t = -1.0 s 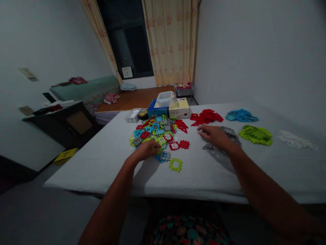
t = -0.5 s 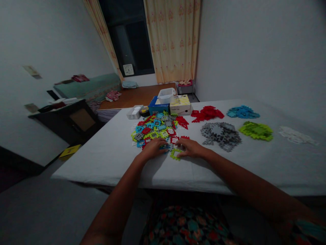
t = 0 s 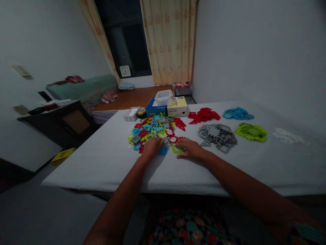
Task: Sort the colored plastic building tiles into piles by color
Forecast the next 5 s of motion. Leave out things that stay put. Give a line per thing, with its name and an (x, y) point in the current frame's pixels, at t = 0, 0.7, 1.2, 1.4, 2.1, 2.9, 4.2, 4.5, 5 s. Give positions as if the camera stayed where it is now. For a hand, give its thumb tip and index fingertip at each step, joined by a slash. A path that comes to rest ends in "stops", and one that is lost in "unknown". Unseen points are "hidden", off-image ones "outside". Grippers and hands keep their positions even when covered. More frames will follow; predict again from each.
lime green square frame tile: (177, 149) (192, 130) (259, 127) hidden hidden hidden hidden hidden hidden
gray square tile: (167, 142) (165, 141) (165, 140) (166, 140) (183, 139) (227, 128) hidden hidden hidden
red square frame tile: (174, 140) (174, 140) (174, 140) (174, 140) (174, 140) (174, 140) (174, 136) (180, 135) (211, 109)
left hand: (163, 140)/(163, 144) (161, 138)/(161, 137) (161, 138)/(161, 137) (163, 136)/(164, 135) (176, 138)/(178, 137) (169, 135)/(170, 133) (171, 133)/(171, 135) (166, 133)/(168, 132) (172, 143)/(176, 141)
right hand: (178, 154)/(176, 147) (194, 128)/(192, 126) (261, 122)/(260, 121) (231, 119)/(229, 117) (190, 138)/(186, 134) (228, 122)/(226, 121) (178, 138)/(176, 135) (183, 134)/(182, 133) (208, 111)/(208, 109)

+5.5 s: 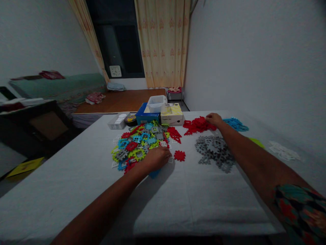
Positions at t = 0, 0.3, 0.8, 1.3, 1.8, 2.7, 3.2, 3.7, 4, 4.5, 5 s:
lime green tile: hidden hidden (154, 148) (155, 147) (173, 152) (237, 140) hidden hidden hidden hidden hidden
small white lattice tile: hidden hidden (167, 147) (167, 147) (167, 147) (167, 147) (167, 147) (171, 153) (180, 149) (203, 124) (278, 144)
left hand: (168, 157)/(171, 158) (166, 150)/(168, 151) (151, 144)/(155, 143) (157, 152)/(157, 142) (173, 159)/(176, 145) (157, 145)/(161, 142) (157, 147)/(160, 145) (167, 153)/(170, 151) (164, 149)/(167, 147) (172, 160)/(175, 158) (171, 162)/(174, 158)
right hand: (205, 117)/(205, 118) (184, 143)/(181, 141) (177, 158)/(173, 148) (178, 154)/(174, 150) (174, 151)/(175, 147) (235, 125)/(234, 125) (175, 158)/(172, 153) (177, 156)/(175, 157) (179, 150)/(177, 149) (205, 124)/(204, 123) (280, 138)/(280, 142)

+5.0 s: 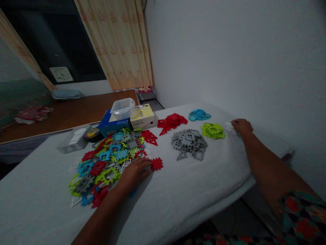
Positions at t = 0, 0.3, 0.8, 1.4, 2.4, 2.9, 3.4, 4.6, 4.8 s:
small white insert tile: hidden (147, 168) (147, 168) (148, 167) (149, 167) (204, 122) (235, 120) hidden hidden
small white insert tile: hidden hidden hidden hidden hidden hidden hidden (155, 160) (167, 155)
left hand: (150, 170)/(153, 165) (136, 160)/(140, 156) (151, 176)/(150, 165) (151, 171)/(150, 162) (152, 169)/(151, 166) (150, 171)/(150, 165) (147, 166)/(147, 168) (143, 164)/(145, 163) (136, 164)/(140, 162)
right hand: (231, 120)/(232, 123) (203, 116)/(201, 116) (160, 170)/(156, 162) (160, 166)/(156, 159) (154, 167)/(153, 167) (206, 121)/(206, 121) (240, 119)/(240, 120) (156, 161)/(155, 161) (167, 154)/(164, 155)

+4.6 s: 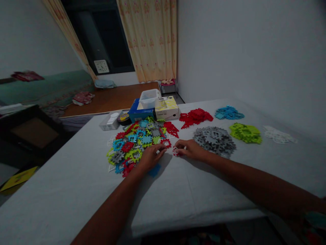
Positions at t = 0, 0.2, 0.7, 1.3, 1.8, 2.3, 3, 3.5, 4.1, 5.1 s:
small white insert tile: (176, 150) (189, 148) (259, 122) (268, 129) hidden hidden hidden hidden hidden hidden
small white lattice tile: hidden hidden hidden hidden hidden (165, 142) (166, 142) (181, 133) (280, 133) hidden
left hand: (165, 150)/(166, 150) (158, 149)/(161, 148) (159, 154)/(161, 153) (159, 154)/(162, 153) (155, 145)/(157, 143) (151, 143)/(154, 141) (158, 149)/(161, 147) (157, 149)/(160, 148) (158, 148)/(160, 147) (153, 145)/(155, 144)
right hand: (177, 151)/(176, 150) (189, 147)/(185, 147) (256, 117)/(256, 117) (267, 128)/(268, 133) (189, 137)/(185, 134) (168, 140)/(165, 138) (170, 144)/(169, 140) (181, 132)/(180, 132) (286, 131)/(285, 131) (165, 145)/(167, 143)

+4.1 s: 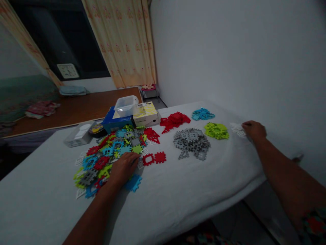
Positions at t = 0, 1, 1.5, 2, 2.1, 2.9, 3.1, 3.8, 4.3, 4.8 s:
small white insert tile: hidden (146, 151) (205, 128) hidden hidden hidden hidden hidden hidden hidden
small white frame tile: (140, 164) (140, 164) (140, 164) (140, 164) (140, 164) (142, 167) (140, 162) (224, 122) (238, 123) hidden
left hand: (138, 159)/(141, 157) (133, 157)/(136, 155) (133, 156)/(134, 154) (133, 156)/(135, 155) (134, 157)/(136, 155) (129, 155)/(132, 152) (128, 155)/(131, 152) (128, 154)/(129, 152) (128, 154)/(129, 151) (122, 154)/(125, 150)
right hand: (245, 126)/(244, 126) (146, 154)/(148, 151) (204, 127)/(203, 129) unknown

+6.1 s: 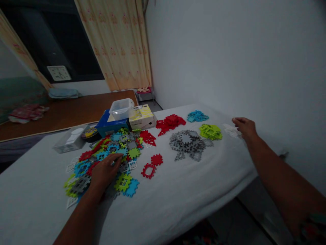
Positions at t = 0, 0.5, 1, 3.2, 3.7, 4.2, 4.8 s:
red square frame tile: (149, 171) (149, 171) (149, 171) (170, 121) (167, 120) hidden hidden
left hand: (120, 158)/(122, 156) (120, 159)/(122, 156) (122, 159)/(123, 156) (123, 161)/(127, 159) stops
right hand: (231, 120)/(232, 121) (209, 142)/(207, 139) (214, 148)/(214, 147) (174, 124)/(169, 119) (169, 121)/(166, 118) unknown

